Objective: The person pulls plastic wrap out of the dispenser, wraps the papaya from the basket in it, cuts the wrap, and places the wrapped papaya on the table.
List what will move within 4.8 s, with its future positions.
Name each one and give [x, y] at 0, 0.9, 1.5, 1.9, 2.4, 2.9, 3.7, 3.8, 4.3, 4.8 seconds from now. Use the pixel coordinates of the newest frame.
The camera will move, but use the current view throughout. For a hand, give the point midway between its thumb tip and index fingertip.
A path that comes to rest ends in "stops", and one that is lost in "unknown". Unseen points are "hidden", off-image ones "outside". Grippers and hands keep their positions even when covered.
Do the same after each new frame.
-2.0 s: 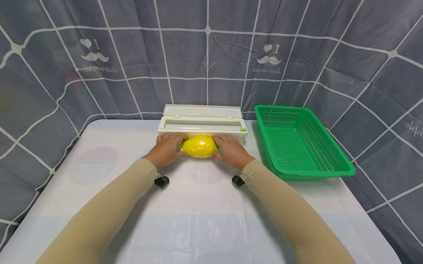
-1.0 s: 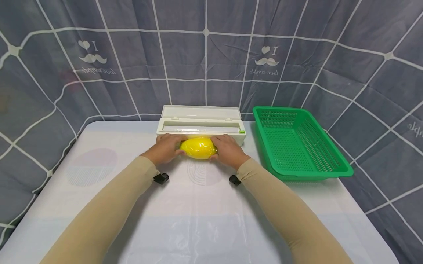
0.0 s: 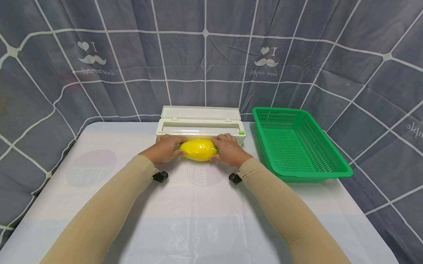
yellow papaya: [198, 150] [200, 150] [199, 149] [199, 149] [199, 150] [199, 151] [199, 154] [199, 155] [198, 155] [206, 155]
sheet of clear plastic wrap: [199, 146] [200, 146] [199, 145] [199, 145] [200, 146] [200, 147] [200, 147] [200, 147] [200, 148] [208, 150]
right hand: [208, 149] [208, 149] [209, 149] [208, 149] [208, 148] [209, 145] [212, 142] [213, 142] [218, 138] [231, 128]

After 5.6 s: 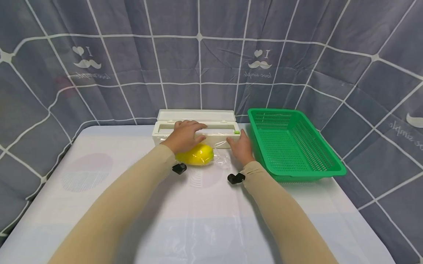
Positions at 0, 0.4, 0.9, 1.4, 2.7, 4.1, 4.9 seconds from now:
green slide cutter of the dispenser: [237, 133] [237, 133] [238, 133] [236, 134] [217, 132] [197, 133] [166, 133]
left hand: [204, 132] [228, 132] [235, 135] [234, 132] [215, 132] [194, 133] [163, 133]

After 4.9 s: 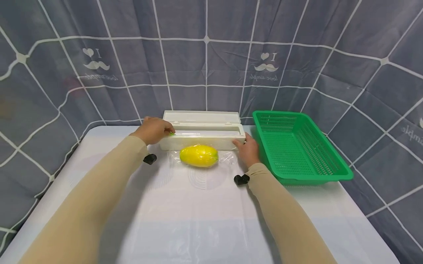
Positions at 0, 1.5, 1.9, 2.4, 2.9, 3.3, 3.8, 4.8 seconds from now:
sheet of clear plastic wrap: [200, 150] [200, 150] [200, 150] [200, 150] [200, 151] [199, 152] [199, 157] [198, 162]
green slide cutter of the dispenser: [172, 134] hidden hidden hidden hidden hidden [161, 132] [161, 132]
left hand: [169, 134] [170, 136] [169, 137] [167, 136] [166, 140] [166, 143] [166, 146] [185, 161]
right hand: [235, 137] [236, 136] [234, 134] [233, 139] [231, 140] [230, 140] [230, 146] [212, 153]

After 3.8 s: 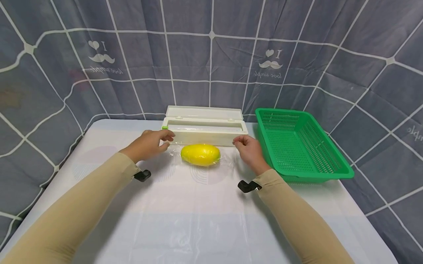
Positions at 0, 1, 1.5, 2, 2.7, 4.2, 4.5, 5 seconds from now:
yellow papaya: [200, 155] [200, 158] [202, 159] [201, 158] [202, 160] stops
sheet of clear plastic wrap: [202, 153] [201, 157] [202, 158] [201, 158] [202, 160] stops
left hand: [169, 140] [187, 156] [190, 158] [191, 156] [191, 158] [192, 164] stops
right hand: [233, 142] [215, 149] [216, 156] [215, 163] [210, 149] [208, 162] [209, 161] [212, 158]

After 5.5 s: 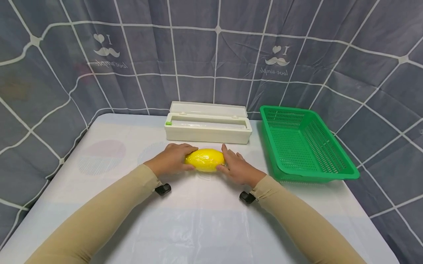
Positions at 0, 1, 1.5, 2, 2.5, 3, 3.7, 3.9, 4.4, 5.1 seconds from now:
yellow papaya: [205, 160] [205, 161] [205, 161] [206, 163] [204, 164] [205, 168] [207, 165] [208, 165] [209, 164] [208, 168]
sheet of clear plastic wrap: [205, 160] [205, 161] [206, 161] [206, 163] [204, 164] [205, 168] [209, 167] [209, 167] [210, 167] [209, 171]
left hand: [194, 159] [191, 160] [191, 163] [191, 164] [190, 165] [191, 162] [191, 155] [193, 161] [198, 167] [200, 167]
right hand: [218, 155] [214, 160] [214, 161] [216, 161] [213, 159] [211, 163] [212, 164] [212, 164] [212, 163] [212, 169]

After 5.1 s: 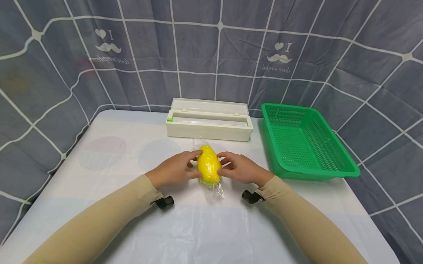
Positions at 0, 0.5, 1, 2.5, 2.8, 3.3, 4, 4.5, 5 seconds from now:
left hand: [201, 164] [206, 163] [206, 172] [205, 175] [206, 172] [206, 168] [203, 163] [209, 162] [210, 163]
right hand: [213, 166] [216, 164] [216, 164] [214, 182] [212, 176] [213, 171] [214, 162] stops

